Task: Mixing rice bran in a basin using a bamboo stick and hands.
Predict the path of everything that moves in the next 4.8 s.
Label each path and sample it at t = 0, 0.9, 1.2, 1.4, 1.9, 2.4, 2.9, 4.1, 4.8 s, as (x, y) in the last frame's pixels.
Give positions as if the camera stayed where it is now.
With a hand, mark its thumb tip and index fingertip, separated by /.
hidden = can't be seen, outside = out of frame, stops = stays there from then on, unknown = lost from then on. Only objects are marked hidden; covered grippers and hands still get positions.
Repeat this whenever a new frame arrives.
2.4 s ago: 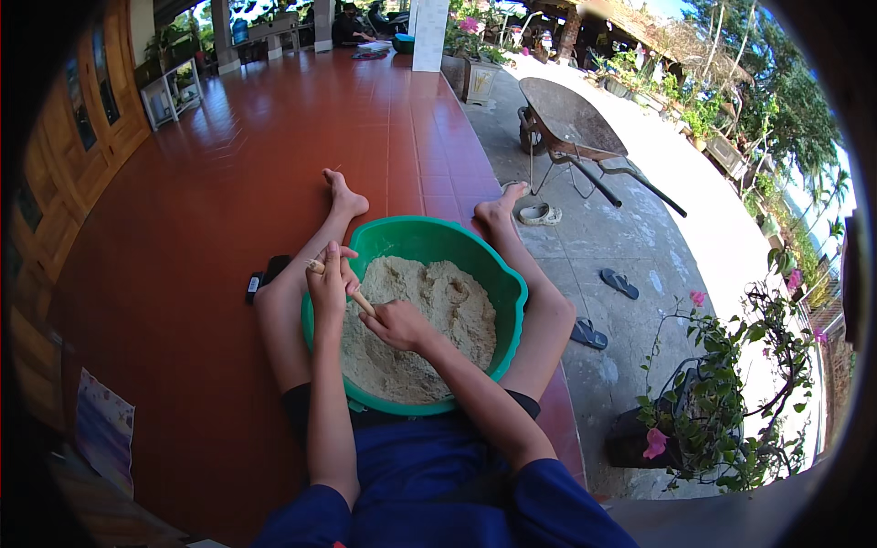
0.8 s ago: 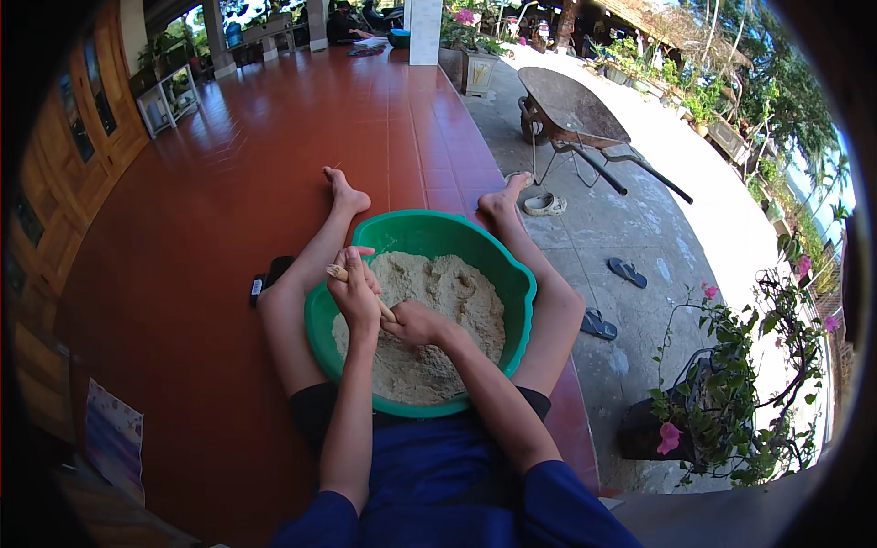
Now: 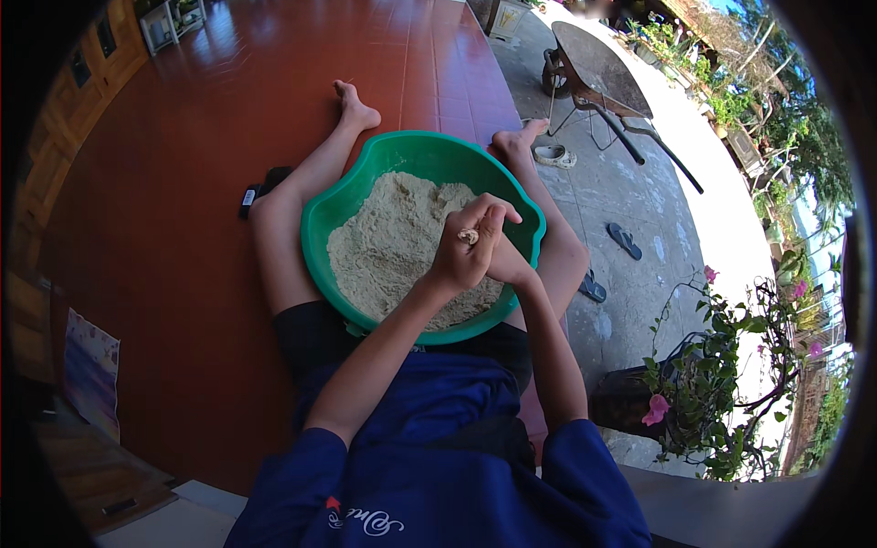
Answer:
bamboo stick: (470, 240) (428, 193) (366, 214) (373, 222) (402, 204) (386, 217) (387, 214) (336, 214) (352, 225)
left hand: (498, 206)/(507, 218) (446, 169)/(447, 184) (366, 143)/(384, 157) (381, 150)/(398, 163) (393, 156)/(416, 168) (378, 150)/(397, 164) (422, 157)/(430, 171) (327, 149)/(345, 158) (307, 164)/(327, 173)
right hand: (452, 246)/(450, 236) (378, 225)/(376, 205) (343, 211)/(337, 198) (350, 226)/(347, 224) (391, 206)/(391, 209) (365, 234)/(377, 248) (360, 235)/(362, 237) (339, 234)/(342, 229) (361, 241)/(372, 239)

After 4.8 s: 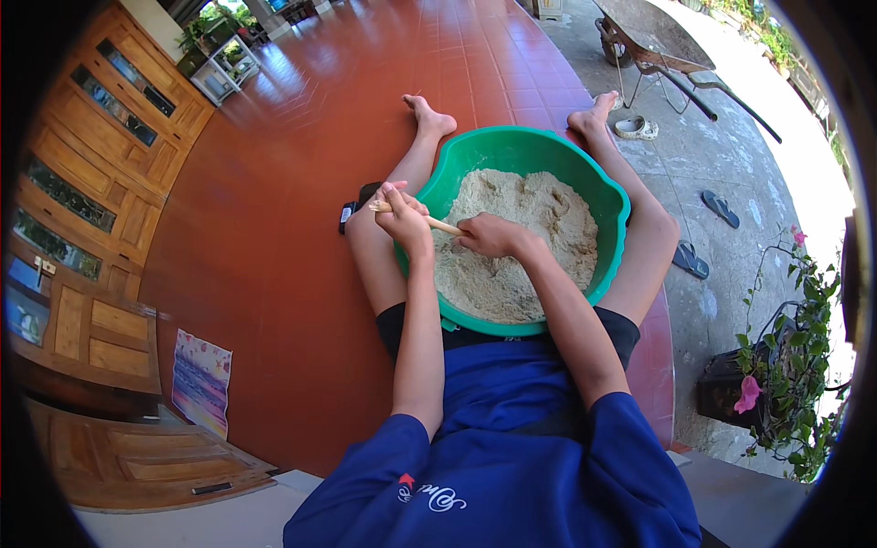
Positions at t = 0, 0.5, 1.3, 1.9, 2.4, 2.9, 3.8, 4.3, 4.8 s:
bamboo stick: (443, 226) (448, 213) (452, 213) (469, 214) (470, 217) (469, 223) (461, 248) (443, 277) (439, 320)
left hand: (389, 178)/(409, 182) (414, 151)/(438, 161) (445, 173)/(460, 181) (434, 171)/(453, 181) (427, 173)/(446, 183) (422, 160)/(444, 174) (460, 163)/(477, 178) (420, 239)/(441, 248) (441, 312)/(453, 313)
right hand: (454, 240)/(465, 238) (447, 230)/(458, 225) (459, 230)/(464, 227) (465, 227)/(477, 224) (472, 231)/(485, 227) (469, 248)/(488, 254) (461, 237)/(448, 246) (440, 296)/(434, 278) (452, 321)/(446, 308)

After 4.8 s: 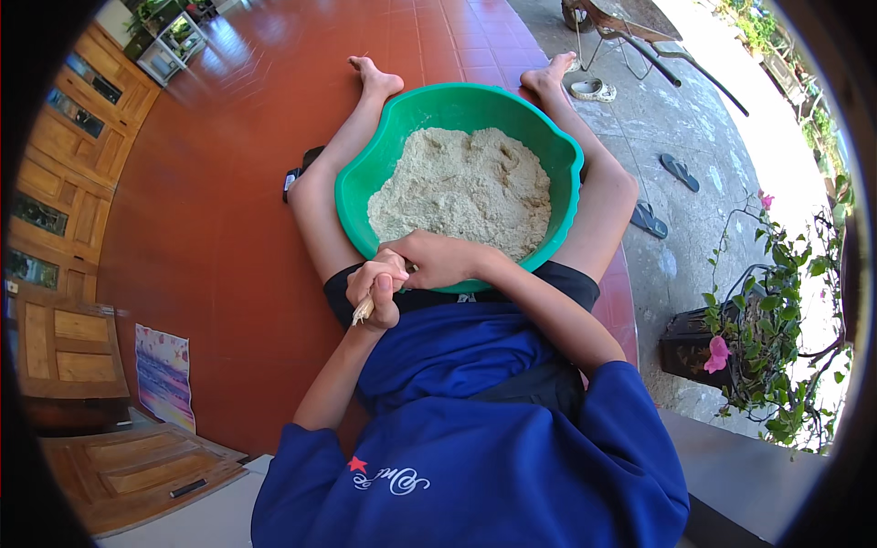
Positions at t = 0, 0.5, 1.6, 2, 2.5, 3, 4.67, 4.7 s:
bamboo stick: (384, 285) (418, 242) (541, 244) (508, 267) (478, 246) (498, 278) (503, 263) (504, 259)
left hand: (384, 276)/(398, 276) (439, 229)/(446, 231) (555, 234)/(554, 217) (544, 271)/(540, 260) (500, 256)/(500, 245) (600, 291)/(588, 280) (564, 273)/(555, 258) (563, 268)/(555, 256)
right hand: (398, 285)/(391, 271) (446, 238)/(426, 204) (530, 259)/(531, 237) (517, 282)/(518, 299) (466, 266)/(484, 276) (580, 338)/(553, 340) (509, 256)/(512, 284) (510, 249)/(512, 279)

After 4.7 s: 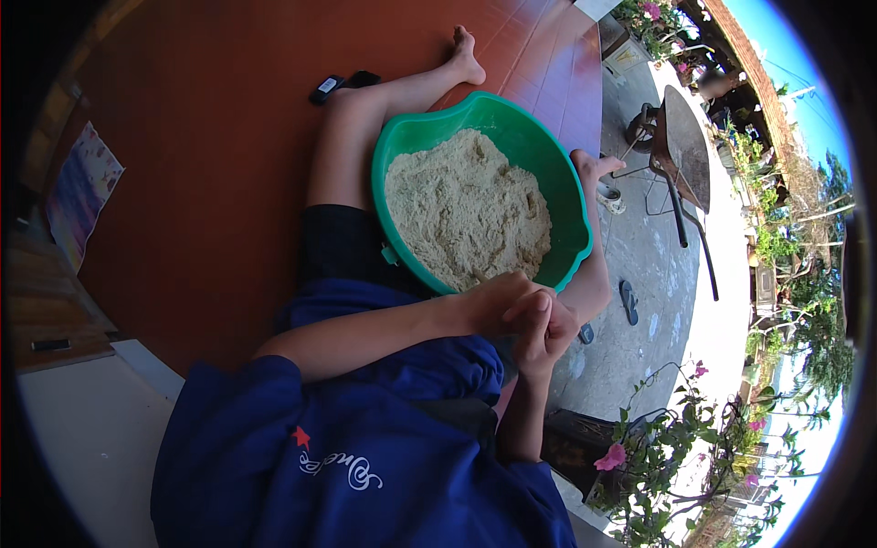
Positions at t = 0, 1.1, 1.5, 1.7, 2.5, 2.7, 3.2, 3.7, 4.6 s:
bamboo stick: (507, 296) (508, 308) (574, 289) (584, 261) (519, 214) (520, 230) (536, 255) (527, 140) (503, 153)
left hand: (541, 331)/(539, 316) (516, 328)/(530, 312) (584, 303)/(587, 303) (601, 271)/(599, 274) (520, 223)/(520, 218) (514, 235)/(511, 225) (538, 262)/(539, 252) (533, 148)/(530, 136) (523, 152)/(525, 154)
right hand: (541, 299)/(510, 318) (599, 346)/(547, 365) (668, 250)/(628, 270) (665, 205)/(633, 230) (580, 208)/(557, 231) (582, 209)/(560, 236) (585, 206)/(565, 238) (535, 154)/(528, 143) (501, 171)/(511, 156)

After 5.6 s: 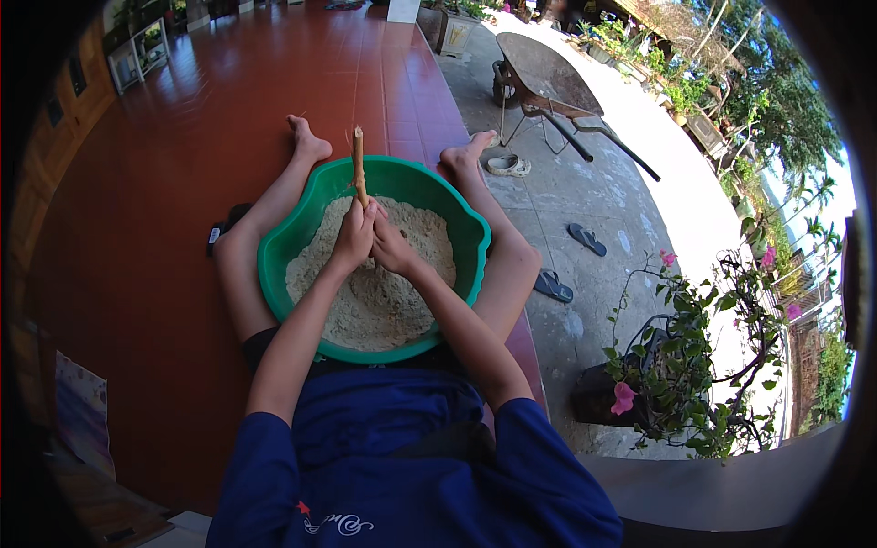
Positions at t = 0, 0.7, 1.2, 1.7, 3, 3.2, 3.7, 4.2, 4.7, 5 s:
bamboo stick: (363, 203) (368, 201) (360, 211) (365, 207) (373, 214) (366, 211) (368, 209) (369, 212) (377, 210) (377, 221)
right hand: (361, 230)/(359, 201) (363, 226)/(362, 204) (363, 227)/(360, 199) (368, 227)/(362, 202) (380, 239)/(374, 229) (370, 243)/(364, 241) (370, 229)/(370, 218) (370, 245)/(364, 243) (380, 228)/(379, 221) (381, 240)/(379, 236)

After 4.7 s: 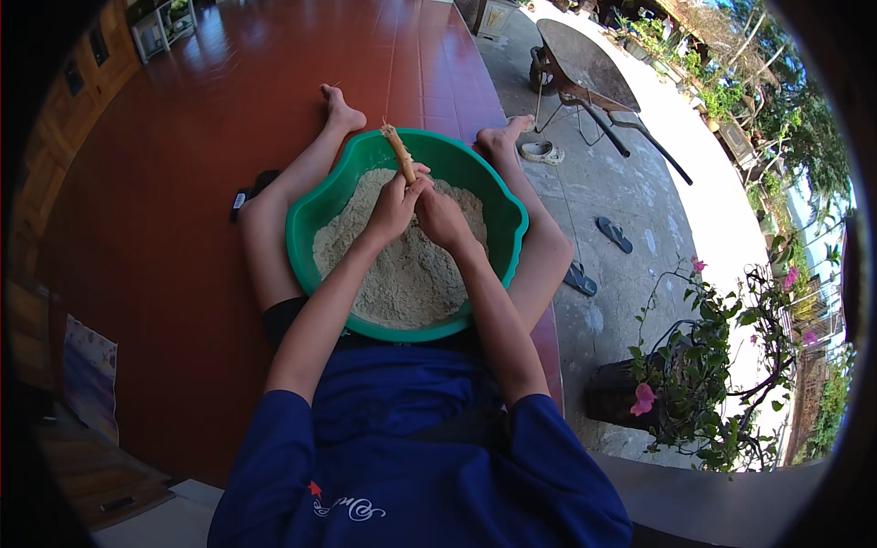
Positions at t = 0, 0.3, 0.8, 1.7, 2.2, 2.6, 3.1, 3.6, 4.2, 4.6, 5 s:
bamboo stick: (412, 184) (411, 194) (406, 180) (401, 182) (400, 183) (403, 190) (400, 194) (411, 180) (416, 180) (440, 180) (423, 181)
left hand: (424, 179)/(426, 172) (421, 187)/(418, 190) (419, 179)/(415, 171) (407, 178)/(406, 180) (412, 174)/(412, 169) (413, 185)/(409, 183) (411, 180)/(406, 184) (423, 183)/(414, 177) (426, 184)/(420, 169) (438, 195)/(440, 171) (425, 187)/(415, 159)
right hand: (415, 202)/(414, 195) (414, 214)/(412, 210) (404, 209)/(401, 199) (395, 214)/(392, 211) (401, 207)/(398, 198) (409, 215)/(408, 214) (395, 228)/(386, 229) (400, 220)/(397, 210) (405, 209)/(405, 197) (417, 195)/(422, 184) (391, 213)/(393, 197)

